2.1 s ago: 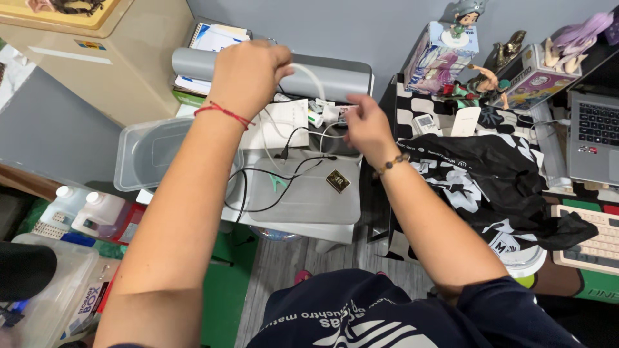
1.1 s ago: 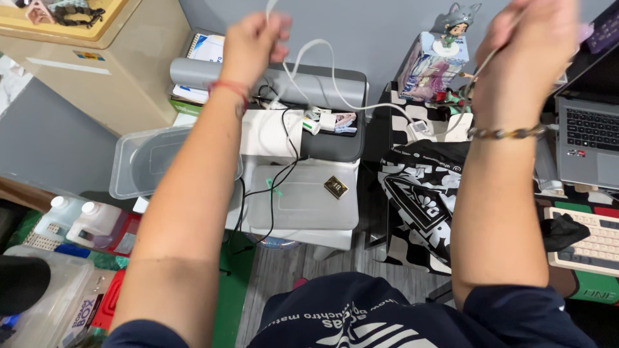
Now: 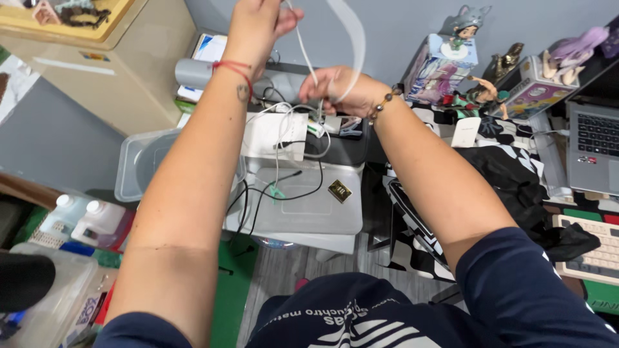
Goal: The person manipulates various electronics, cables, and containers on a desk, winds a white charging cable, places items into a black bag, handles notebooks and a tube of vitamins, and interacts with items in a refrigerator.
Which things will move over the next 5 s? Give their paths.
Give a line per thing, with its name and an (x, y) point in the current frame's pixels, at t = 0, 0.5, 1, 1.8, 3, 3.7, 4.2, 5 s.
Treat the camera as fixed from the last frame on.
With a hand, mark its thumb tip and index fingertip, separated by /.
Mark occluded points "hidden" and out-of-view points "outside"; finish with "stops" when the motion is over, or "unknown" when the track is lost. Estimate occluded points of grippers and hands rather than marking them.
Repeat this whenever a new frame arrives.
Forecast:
long white charging cable: (314, 72) (279, 47) (285, 43) (339, 74) (375, 90) (428, 14) (469, 39) (493, 90)
thin white cable: hidden hidden hidden hidden (540, 79) (576, 140) (575, 169) outside
black USB cable: (280, 195) (280, 195) (289, 174) (331, 183) stops
left hand: outside/(290, 3) (297, 179)/(274, 158) (276, 165)/(275, 155) (291, 87)/(295, 96) (344, 103)/(330, 104) (332, 68)/(337, 87) (457, 84)/(469, 75) (515, 77)/(518, 80)
right hand: (314, 91)/(304, 90) outside outside (381, 84)/(372, 91) (427, 57)/(417, 70) (535, 65)/(523, 79) (558, 136)/(561, 124) (497, 119)/(481, 120)

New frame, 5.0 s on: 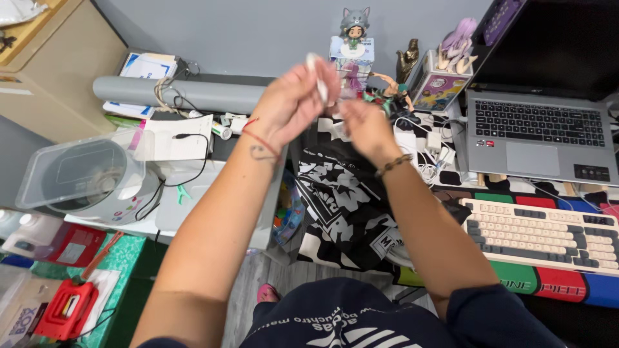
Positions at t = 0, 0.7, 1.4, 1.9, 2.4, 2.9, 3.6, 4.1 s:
long white charging cable: (319, 82) (330, 142) (334, 144) (313, 130) (299, 111) (327, 115) (323, 111) (333, 143)
left hand: (314, 69)/(323, 72) (323, 125)/(339, 138) (328, 140)/(340, 147) (318, 134)/(325, 137) (297, 103)/(309, 103) (314, 105)/(330, 110) (314, 98)/(330, 104) (330, 131)/(341, 148)
right hand: (341, 108)/(333, 110) (333, 117)/(328, 128) (341, 117)/(339, 120) (329, 135)/(330, 142) (320, 161)/(315, 168) (338, 145)/(333, 135) (329, 148)/(328, 155) (342, 118)/(340, 121)

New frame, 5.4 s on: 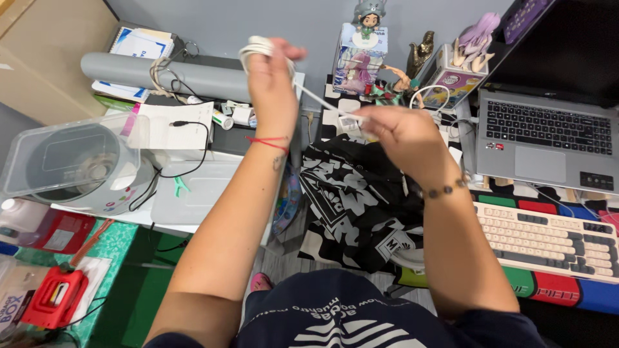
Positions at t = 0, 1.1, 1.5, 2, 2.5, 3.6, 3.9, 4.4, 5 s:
long white charging cable: (266, 53) (325, 126) (333, 137) (346, 133) (341, 117) (356, 125) (357, 124) (303, 114) (329, 113)
left hand: (284, 51)/(291, 48) (329, 124)/(333, 140) (317, 103)/(328, 135) (339, 111)/(340, 129) (326, 97)/(331, 117) (350, 121)/(336, 123) (356, 128)/(340, 125) (292, 101)/(284, 107) (313, 99)/(322, 114)
right hand: (365, 122)/(358, 111) (348, 130)/(350, 127) (355, 121)/(333, 127) (360, 117)/(348, 130) (360, 126)/(353, 129) (359, 138)/(368, 128) (365, 139)/(374, 148) (390, 122)/(382, 136) (356, 118)/(343, 120)

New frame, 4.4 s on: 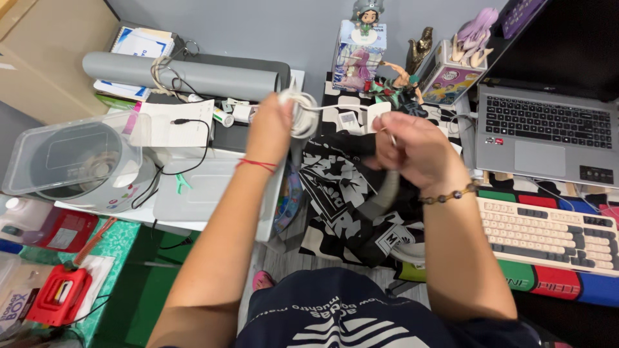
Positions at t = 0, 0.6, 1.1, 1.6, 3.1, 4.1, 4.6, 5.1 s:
long white charging cable: (302, 113) (327, 112) (337, 118) (317, 112) (336, 117) (357, 128) (383, 151) (410, 148)
left hand: (290, 100)/(283, 106) (311, 98)/(320, 112) (324, 104)/(318, 113) (306, 104)/(300, 107) (321, 108)/(320, 114) (341, 122)/(339, 125) (369, 138)/(366, 140) (396, 147)/(387, 143)
right hand: (388, 120)/(380, 133) (354, 117)/(341, 118) (361, 116)/(344, 116) (343, 139)/(349, 130) (354, 128)/(347, 121) (366, 140)/(363, 137) (375, 163)/(379, 156) (410, 156)/(410, 154)

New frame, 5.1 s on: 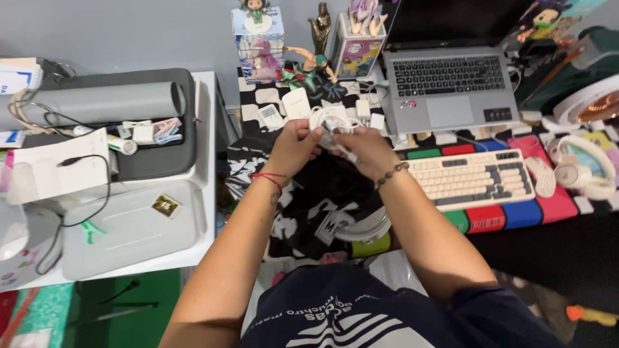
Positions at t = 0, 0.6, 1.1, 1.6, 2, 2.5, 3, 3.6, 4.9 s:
black USB cable: (85, 218) (85, 218) (85, 218) (85, 218) (59, 218) outside outside outside (52, 320)
left hand: (318, 131)/(311, 128) (263, 136)/(257, 130) (217, 159)/(208, 154) (145, 189)/(134, 184) (98, 214)/(99, 209) outside outside (88, 343)/outside (38, 292)/(53, 281)
right hand: (336, 136)/(336, 134) (335, 128)/(338, 134) (324, 93)/(335, 70) (229, 141)/(223, 127) (136, 202)/(136, 194) (95, 246)/(88, 243) (78, 258)/(64, 249) (17, 237)/(21, 272) (188, 282)/(181, 290)

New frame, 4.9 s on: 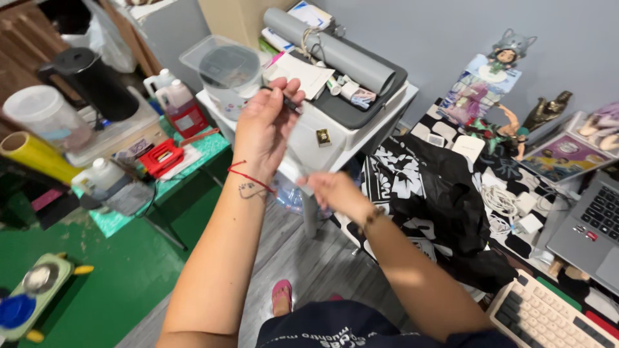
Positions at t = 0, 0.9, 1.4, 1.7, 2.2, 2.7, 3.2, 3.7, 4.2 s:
black USB cable: (288, 106) (333, 119) (330, 131) (332, 158) (318, 111) (336, 164) (342, 166) (353, 164) (356, 170)
left hand: (280, 98)/(291, 98) (340, 129)/(346, 128) (325, 115)/(336, 116) (344, 153)/(344, 174) (335, 108)/(339, 122) (351, 160)/(351, 180) (352, 167)/(351, 182) (353, 176)/(354, 183) (354, 164)/(356, 171)
right hand: (312, 180)/(302, 181) (338, 174)/(331, 176) (328, 189)/(323, 193) (350, 161)/(353, 159) (325, 183)/(322, 180) (355, 160)/(358, 154) (359, 156)/(358, 153) (365, 166)/(363, 162) (395, 145)/(388, 149)

